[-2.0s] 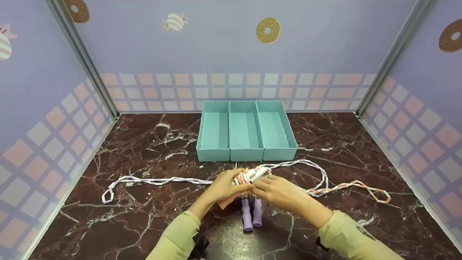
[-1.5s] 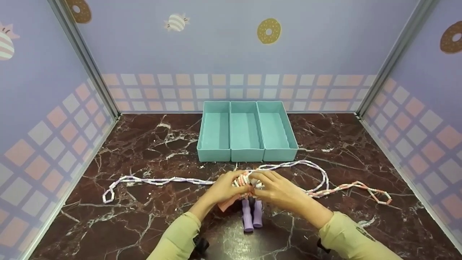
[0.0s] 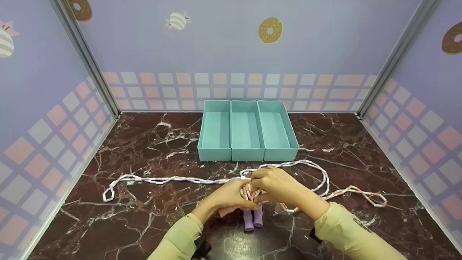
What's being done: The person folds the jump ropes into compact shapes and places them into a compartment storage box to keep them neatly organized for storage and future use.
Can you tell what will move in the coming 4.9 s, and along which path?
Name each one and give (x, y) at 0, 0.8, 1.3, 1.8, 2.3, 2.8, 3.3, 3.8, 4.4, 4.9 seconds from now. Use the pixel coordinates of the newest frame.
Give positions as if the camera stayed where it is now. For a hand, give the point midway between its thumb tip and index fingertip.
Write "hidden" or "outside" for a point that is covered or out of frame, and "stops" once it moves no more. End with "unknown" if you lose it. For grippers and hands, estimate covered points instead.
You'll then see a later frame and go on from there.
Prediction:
orange and white beaded jump rope: (248, 193) (249, 196) (249, 196) (249, 198) (251, 200) (253, 200) (254, 192) (250, 175) (244, 166) (240, 164)
left hand: (255, 198) (253, 202) (254, 198) (250, 203) (251, 204) (253, 206) (257, 195) (253, 174) (247, 164) (241, 161)
right hand: (254, 194) (250, 190) (250, 190) (248, 192) (252, 192) (256, 188) (258, 177) (260, 172) (259, 181) (255, 183)

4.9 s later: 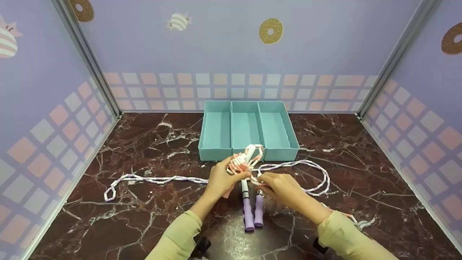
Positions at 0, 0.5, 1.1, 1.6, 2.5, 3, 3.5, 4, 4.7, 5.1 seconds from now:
orange and white beaded jump rope: (240, 163) (244, 163) (250, 180) (251, 185) (257, 193) (257, 189) (252, 175) (242, 164) (240, 164) (243, 169)
left hand: (242, 161) (245, 161) (255, 181) (260, 185) (260, 199) (263, 190) (255, 168) (247, 162) (244, 163) (248, 167)
right hand: (255, 183) (259, 178) (257, 183) (254, 183) (258, 184) (260, 168) (259, 170) (257, 175) (259, 186) (258, 190)

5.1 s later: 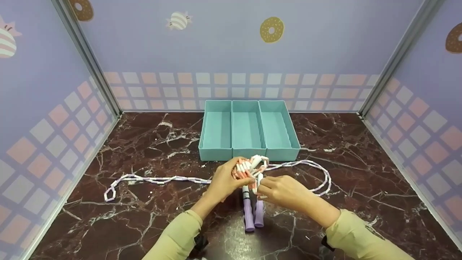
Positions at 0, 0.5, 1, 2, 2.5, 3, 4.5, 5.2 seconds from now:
orange and white beaded jump rope: (243, 170) (248, 174) (249, 180) (252, 186) (253, 186) (254, 185) (250, 180) (250, 181)
left hand: (248, 167) (252, 172) (255, 177) (259, 183) (261, 183) (259, 180) (256, 175) (257, 176)
right hand: (258, 191) (256, 188) (256, 184) (253, 178) (257, 170) (261, 167) (268, 171) (262, 180)

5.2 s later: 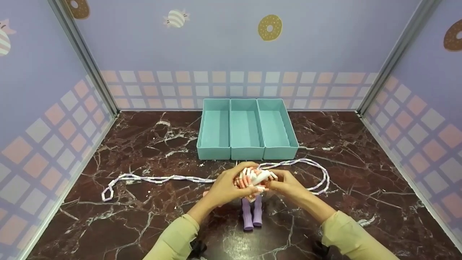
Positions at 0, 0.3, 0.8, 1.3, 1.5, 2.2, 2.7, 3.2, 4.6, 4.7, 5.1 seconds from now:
orange and white beaded jump rope: (248, 180) (249, 180) (246, 180) (246, 178) (247, 179) (247, 186) (247, 186) (247, 187) (246, 177) (245, 176) (243, 171)
left hand: (255, 175) (256, 175) (250, 171) (250, 169) (251, 170) (250, 179) (252, 182) (251, 183) (250, 173) (249, 172) (245, 168)
right hand: (260, 179) (261, 182) (259, 176) (260, 173) (261, 174) (268, 170) (269, 166) (273, 163) (273, 153) (274, 152) (277, 148)

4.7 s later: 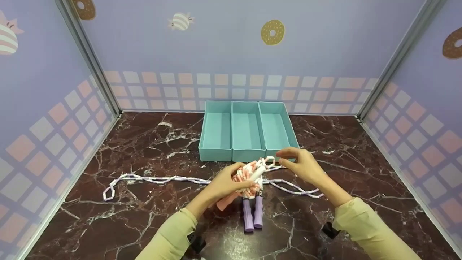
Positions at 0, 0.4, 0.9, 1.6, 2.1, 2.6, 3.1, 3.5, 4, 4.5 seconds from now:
orange and white beaded jump rope: (247, 178) (244, 173) (242, 165) (242, 148) (237, 143) (229, 127) (221, 116) (218, 114) (217, 125) (217, 125)
left hand: (251, 174) (247, 170) (244, 162) (244, 144) (240, 137) (232, 119) (224, 106) (218, 102) (208, 102) (208, 105)
right hand: (275, 155) (278, 151) (282, 147) stops

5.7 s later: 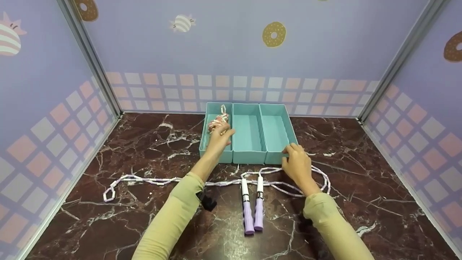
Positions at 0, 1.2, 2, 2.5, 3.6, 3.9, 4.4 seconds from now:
purple and white beaded jump rope: (253, 201) (253, 201) (253, 201) (254, 200) (252, 196) (251, 193) (251, 189)
left hand: (230, 125) (241, 176) (244, 186) (245, 194) (241, 181) (245, 180) (246, 178)
right hand: (282, 152) (268, 174) (258, 188) (258, 189) (263, 187) (261, 184) (258, 178)

